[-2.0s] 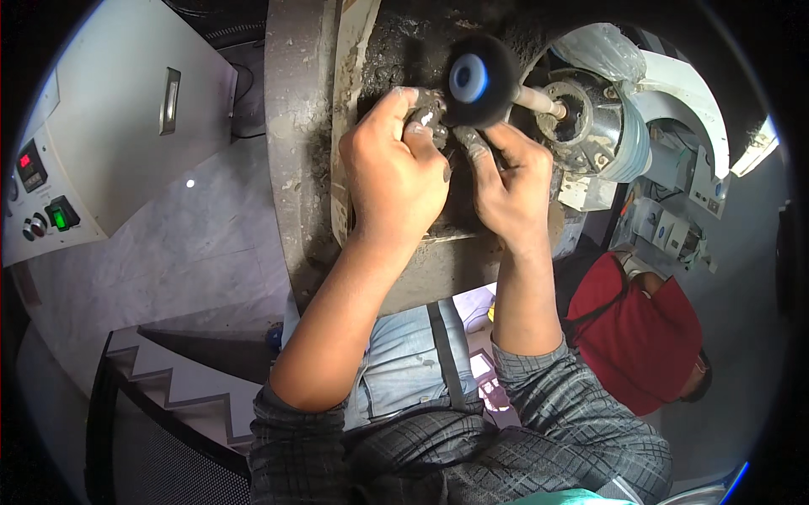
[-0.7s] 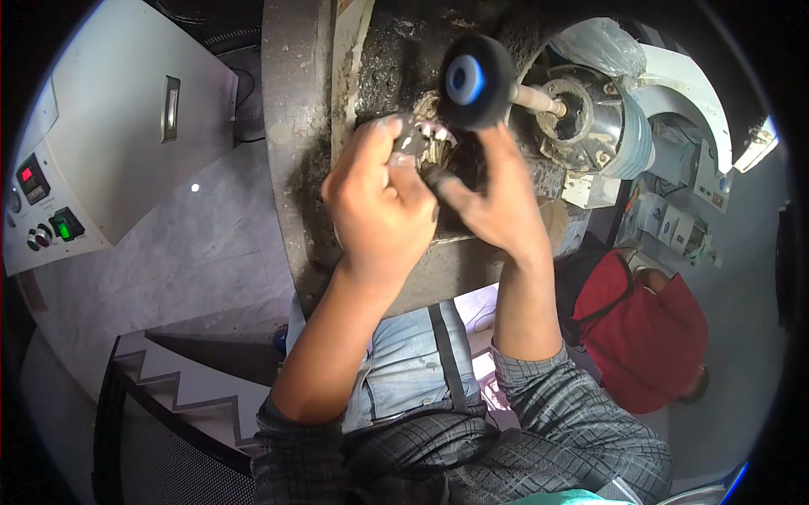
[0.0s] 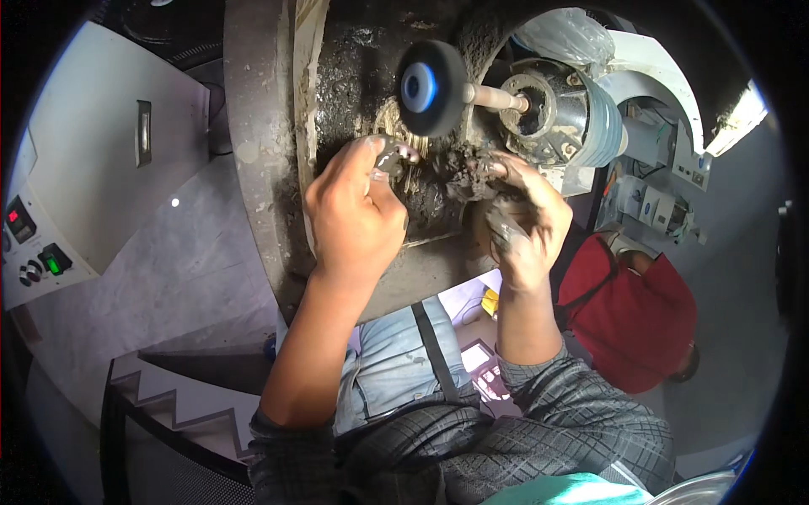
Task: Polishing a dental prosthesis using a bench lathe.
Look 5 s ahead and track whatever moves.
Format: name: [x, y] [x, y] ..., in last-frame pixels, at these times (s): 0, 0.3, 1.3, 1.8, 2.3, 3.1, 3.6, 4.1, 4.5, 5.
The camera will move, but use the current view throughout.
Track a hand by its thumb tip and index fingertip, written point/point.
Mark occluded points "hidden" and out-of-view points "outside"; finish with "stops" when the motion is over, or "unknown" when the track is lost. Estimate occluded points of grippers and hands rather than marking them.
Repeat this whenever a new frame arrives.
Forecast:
pink dental prosthesis coated in pumice: [396, 154] [406, 127] [397, 131] [371, 170] [375, 154] [369, 169] [375, 124] [360, 123] stops
left hand: [366, 168]/[373, 138] [380, 149]/[384, 122] [366, 144]/[373, 117] [357, 157]/[357, 127] [359, 159]/[366, 131] [354, 176]/[359, 157] [365, 125]/[373, 112] [337, 116]/[350, 99] [356, 129]/[366, 111] [356, 126]/[362, 110]
right hand: [476, 210]/[477, 161] [446, 164]/[440, 138] [425, 163]/[421, 124] [383, 196]/[373, 171] [404, 181]/[393, 171] [455, 207]/[445, 170] [420, 136]/[421, 109] [405, 124]/[401, 95] [417, 127]/[408, 100] [419, 119]/[406, 90]

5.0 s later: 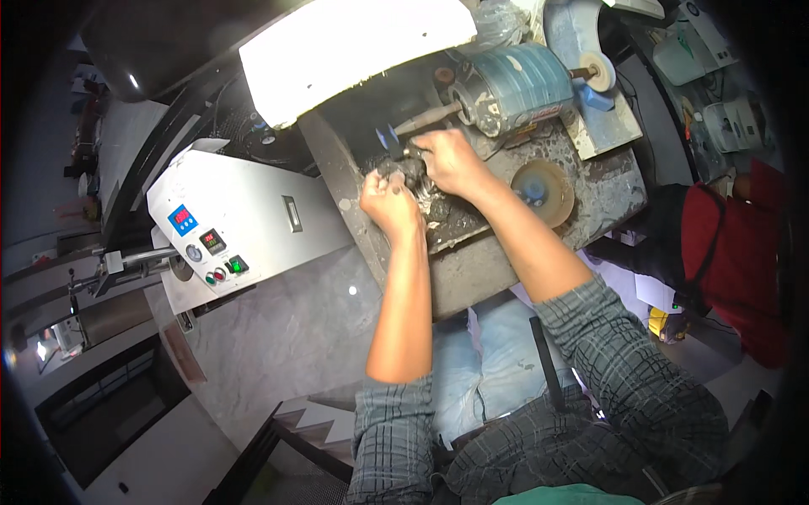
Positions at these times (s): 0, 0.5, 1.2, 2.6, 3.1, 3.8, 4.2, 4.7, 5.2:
pink dental prosthesis coated in pumice: [398, 168] [400, 166] [398, 171] [408, 200] [410, 194] [407, 192] [400, 198] [405, 200] [410, 181]
black swing-arm work lamp: [158, 38] [158, 38] [158, 38] [158, 38] outside hidden [659, 30] [664, 10] hidden
left hand: [397, 171]/[394, 161] [397, 172]/[395, 161] [395, 174]/[395, 170] [406, 198]/[398, 189] [409, 192]/[401, 183] [407, 194]/[398, 182] [405, 196]/[396, 184] [406, 199]/[396, 187] [400, 188]/[395, 175]

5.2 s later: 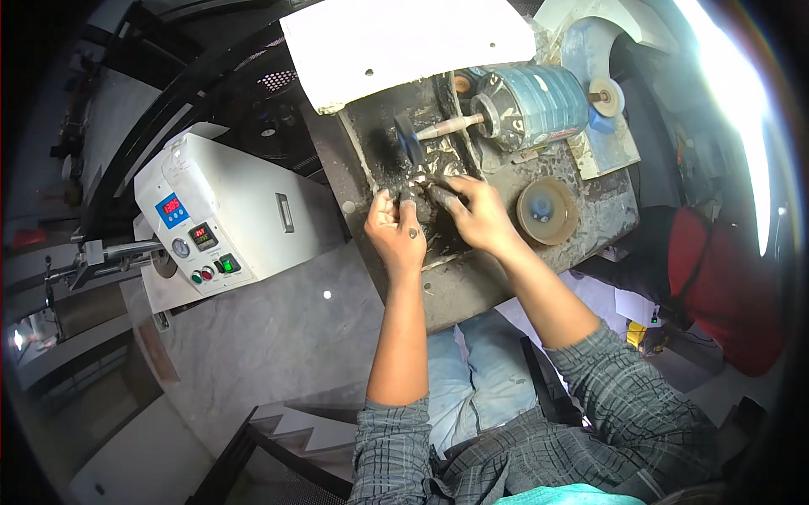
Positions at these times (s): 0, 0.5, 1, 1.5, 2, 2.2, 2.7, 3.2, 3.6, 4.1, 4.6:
pink dental prosthesis coated in pumice: [416, 189] [408, 176] [405, 175] [425, 174] [419, 178] [418, 176] [422, 174] [413, 177] [401, 170] [412, 181] [421, 181]
left hand: [405, 196]/[401, 182] [389, 176]/[393, 167] [392, 174]/[388, 163] [406, 187]/[406, 171] [402, 184]/[405, 170] [401, 184]/[403, 170] [401, 185]/[406, 171] [393, 185]/[396, 174] [379, 170]/[378, 151] [402, 190]/[404, 180] [417, 191]/[417, 183]
right hand: [448, 193]/[441, 174] [424, 175]/[415, 174] [420, 176]/[413, 173] [439, 172]/[432, 167] [437, 172]/[429, 167] [434, 172]/[427, 166] [440, 171]/[430, 162] [429, 175]/[425, 168] [419, 177]/[416, 171] [425, 176]/[418, 169] [432, 173]/[426, 168]

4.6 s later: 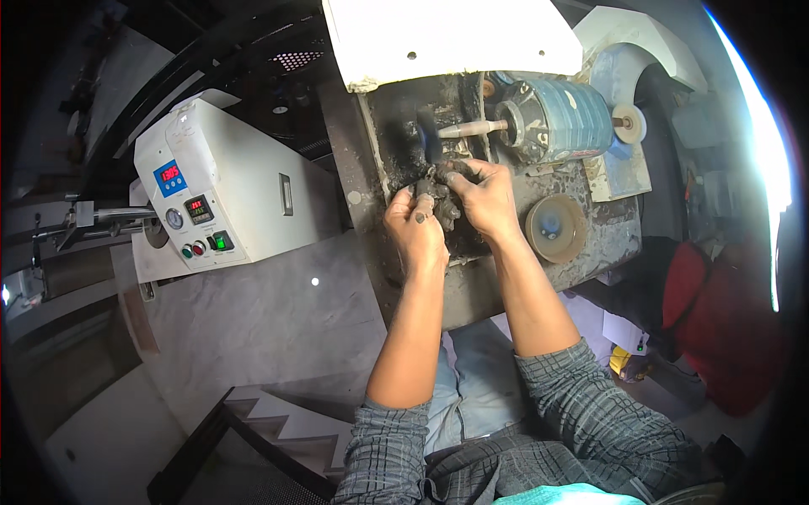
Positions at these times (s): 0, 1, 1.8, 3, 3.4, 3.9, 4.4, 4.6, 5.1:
pink dental prosthesis coated in pumice: [435, 179] [432, 177] [434, 177] [433, 163] [453, 161] [454, 157] [448, 169] [436, 164] [439, 163]
left hand: [430, 189]/[431, 180] [421, 187]/[425, 179] [421, 188]/[423, 175] [410, 151]/[411, 147] [421, 150]/[420, 155] [418, 148]/[416, 152] [417, 151]/[419, 162] [406, 152]/[411, 157] [413, 154]/[416, 152]
right hand: [447, 172]/[442, 167] [446, 173]/[438, 167] [451, 175]/[446, 164] [453, 141]/[446, 144] [467, 143]/[460, 143] [467, 141]/[457, 141] [460, 148]/[455, 151] [450, 145]/[445, 149] [455, 145]/[448, 144]

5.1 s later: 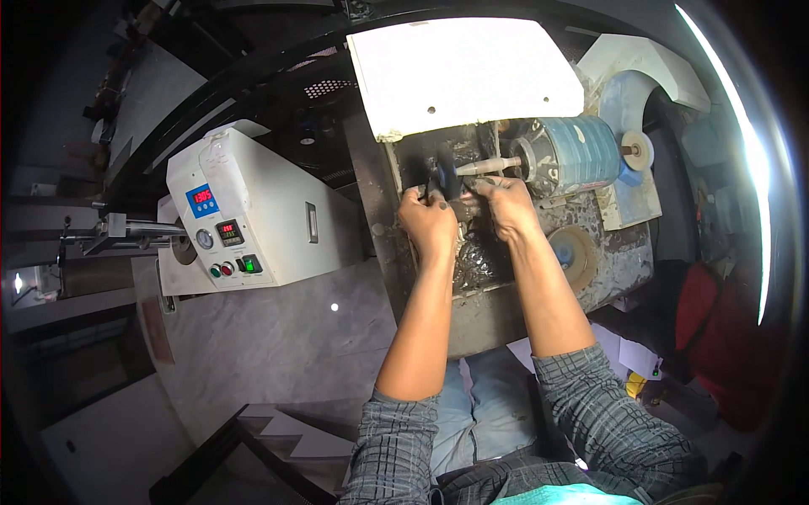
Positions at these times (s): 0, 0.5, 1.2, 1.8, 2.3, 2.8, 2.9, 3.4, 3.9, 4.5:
pink dental prosthesis coated in pumice: [459, 197] [459, 196] [460, 198] [452, 206] [439, 230] [448, 229] [447, 230] [454, 202] stops
left hand: [434, 188]/[437, 187] [437, 185]/[442, 188] [434, 186]/[437, 187] [426, 200]/[427, 195] [426, 238]/[423, 213] [434, 234]/[437, 207] [429, 233]/[434, 207] [425, 190]/[421, 183] [427, 192]/[424, 183] [433, 189]/[435, 188]
right hand: [473, 180]/[467, 179] [474, 176]/[469, 181] [474, 177]/[468, 183] [472, 191]/[469, 195] [487, 260]/[482, 254] [478, 253]/[466, 229] [481, 238]/[469, 215] [470, 186]/[466, 182] stops

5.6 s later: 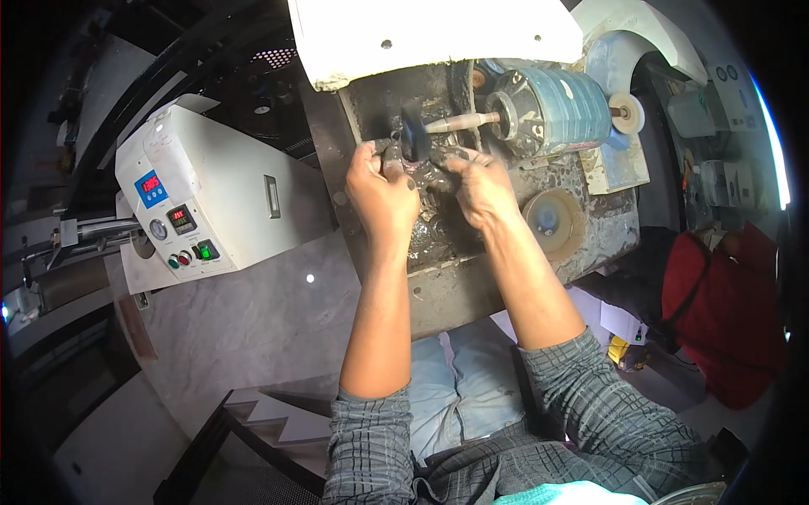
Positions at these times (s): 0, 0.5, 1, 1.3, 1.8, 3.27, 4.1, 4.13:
right hand: [439, 152]/[436, 148] [442, 143]/[438, 136] [438, 153]/[433, 140] [440, 148]/[436, 138] [438, 141]/[435, 131] [442, 147]/[437, 132] [436, 165]/[432, 149] [436, 164]/[431, 149]

